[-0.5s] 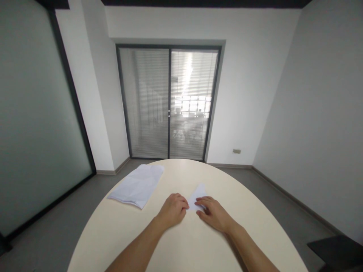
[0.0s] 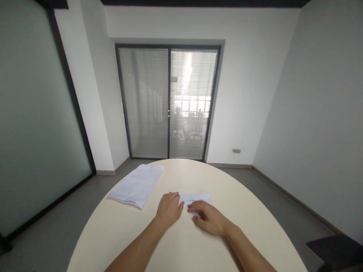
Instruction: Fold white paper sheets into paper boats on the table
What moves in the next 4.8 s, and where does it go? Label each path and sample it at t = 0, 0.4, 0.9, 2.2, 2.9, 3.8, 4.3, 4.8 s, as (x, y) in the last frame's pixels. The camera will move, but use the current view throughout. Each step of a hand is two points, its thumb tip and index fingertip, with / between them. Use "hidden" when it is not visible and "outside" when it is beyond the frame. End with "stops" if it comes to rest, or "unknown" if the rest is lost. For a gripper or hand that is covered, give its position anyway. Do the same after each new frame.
folded white paper: (191, 200) (186, 205) (186, 205) (184, 204) (190, 202) (194, 204) (193, 210) (193, 210)
left hand: (183, 202)/(181, 200) (180, 198)/(174, 196) (184, 205)/(174, 193) (182, 201)/(178, 194) (179, 199)/(181, 198) (179, 202)/(177, 201) (187, 219)/(183, 216) (186, 210)/(186, 213)
right hand: (197, 219)/(189, 211) (202, 217)/(197, 202) (202, 215)/(196, 214) (195, 209)/(194, 215) (201, 200)/(201, 198) (198, 205)/(205, 195) (197, 213)/(197, 195) (188, 219)/(194, 197)

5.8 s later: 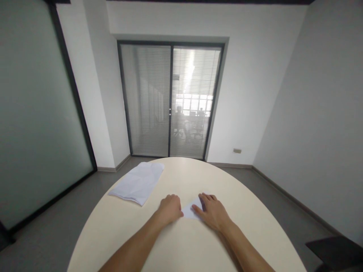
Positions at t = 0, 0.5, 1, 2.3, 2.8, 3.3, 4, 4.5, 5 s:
folded white paper: (195, 209) (197, 215) (195, 215) (192, 196) (191, 194) (192, 191) (190, 193) (193, 201) (192, 202)
left hand: (180, 215)/(180, 213) (174, 213)/(176, 211) (173, 207)/(174, 206) (176, 186)/(175, 185) (176, 187)/(175, 186) (177, 185)/(177, 185) (178, 186)/(183, 183) (186, 196)/(192, 194) (188, 202)/(190, 202)
right hand: (195, 206)/(199, 196) (211, 204)/(207, 202) (211, 207)/(209, 207) (213, 200)/(208, 199) (214, 201)/(208, 202) (214, 202)/(209, 204) (203, 209)/(196, 208) (198, 212)/(195, 212) (196, 216)/(196, 217)

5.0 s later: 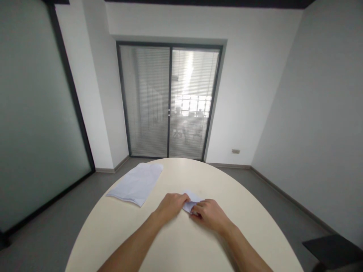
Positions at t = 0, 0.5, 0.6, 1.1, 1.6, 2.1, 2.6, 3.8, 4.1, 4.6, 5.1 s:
folded white paper: (191, 201) (189, 201) (189, 201) (186, 201) (188, 207) (189, 209) (188, 207) (189, 210) (189, 211) (188, 204) (188, 209)
left hand: (186, 201)/(188, 201) (185, 205)/(188, 206) (185, 206)/(188, 207) (182, 207)/(187, 200) (188, 214)/(192, 202) (185, 207)/(188, 205) (180, 200)/(183, 201) (186, 215)/(191, 206) (186, 215)/(191, 205) (184, 209)/(187, 197) (185, 212)/(189, 197)
right hand: (194, 214)/(194, 216) (197, 208)/(192, 207) (196, 209)/(190, 209) (189, 209)/(185, 203) (190, 206)/(187, 195) (193, 207)/(191, 196) (187, 219)/(185, 199) (191, 212)/(188, 199) (192, 208)/(189, 203) (189, 214)/(187, 199) (189, 224)/(184, 202)

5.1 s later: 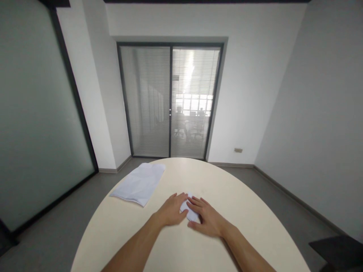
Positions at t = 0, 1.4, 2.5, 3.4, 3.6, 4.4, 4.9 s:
left hand: (187, 212)/(191, 197) (186, 207)/(188, 199) (188, 210)/(193, 206) (184, 202)/(188, 195) (183, 203)/(187, 192) (185, 202)/(192, 198) (183, 206)/(193, 201)
right hand: (191, 224)/(186, 202) (194, 213)/(189, 210) (196, 203)/(193, 209) (201, 201)/(198, 192) (202, 201)/(199, 191) (196, 209)/(192, 196) (193, 218)/(191, 198)

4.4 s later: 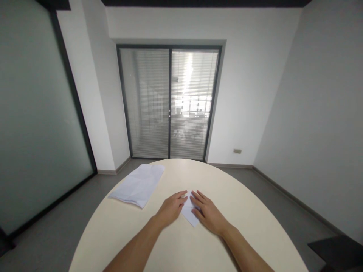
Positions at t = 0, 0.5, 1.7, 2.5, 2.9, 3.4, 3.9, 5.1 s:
left hand: (183, 203)/(190, 199) (181, 207)/(191, 201) (186, 211)/(191, 207) (186, 208)/(189, 200) (185, 206)/(187, 202) (183, 203)/(185, 202) (182, 203)/(184, 202) (185, 205)/(187, 201)
right hand: (194, 210)/(190, 197) (191, 219)/(190, 199) (188, 225)/(189, 199) (192, 210)/(189, 202) (194, 208)/(191, 203) (197, 206)/(192, 203) (199, 205)/(195, 202) (190, 224)/(190, 202)

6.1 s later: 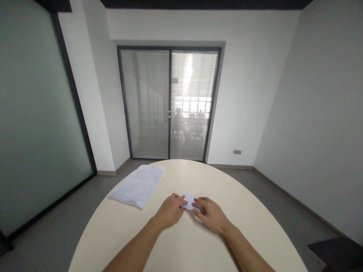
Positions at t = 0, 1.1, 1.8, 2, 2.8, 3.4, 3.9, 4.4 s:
folded white paper: (190, 201) (191, 198) (192, 206) (193, 208) (191, 210) (191, 203) stops
left hand: (182, 208)/(189, 203) (180, 195)/(180, 193) (179, 201)/(182, 201) (179, 202)/(183, 203) (179, 205)/(184, 206) (183, 206)/(187, 206) (187, 209)/(188, 210) (187, 209)/(186, 209)
right hand: (195, 210)/(192, 205) (201, 195)/(198, 195) (203, 203)/(200, 202) (201, 204)/(197, 195) (194, 223)/(188, 209) (195, 211)/(189, 206) (194, 209)/(190, 208) (194, 210)/(194, 197)

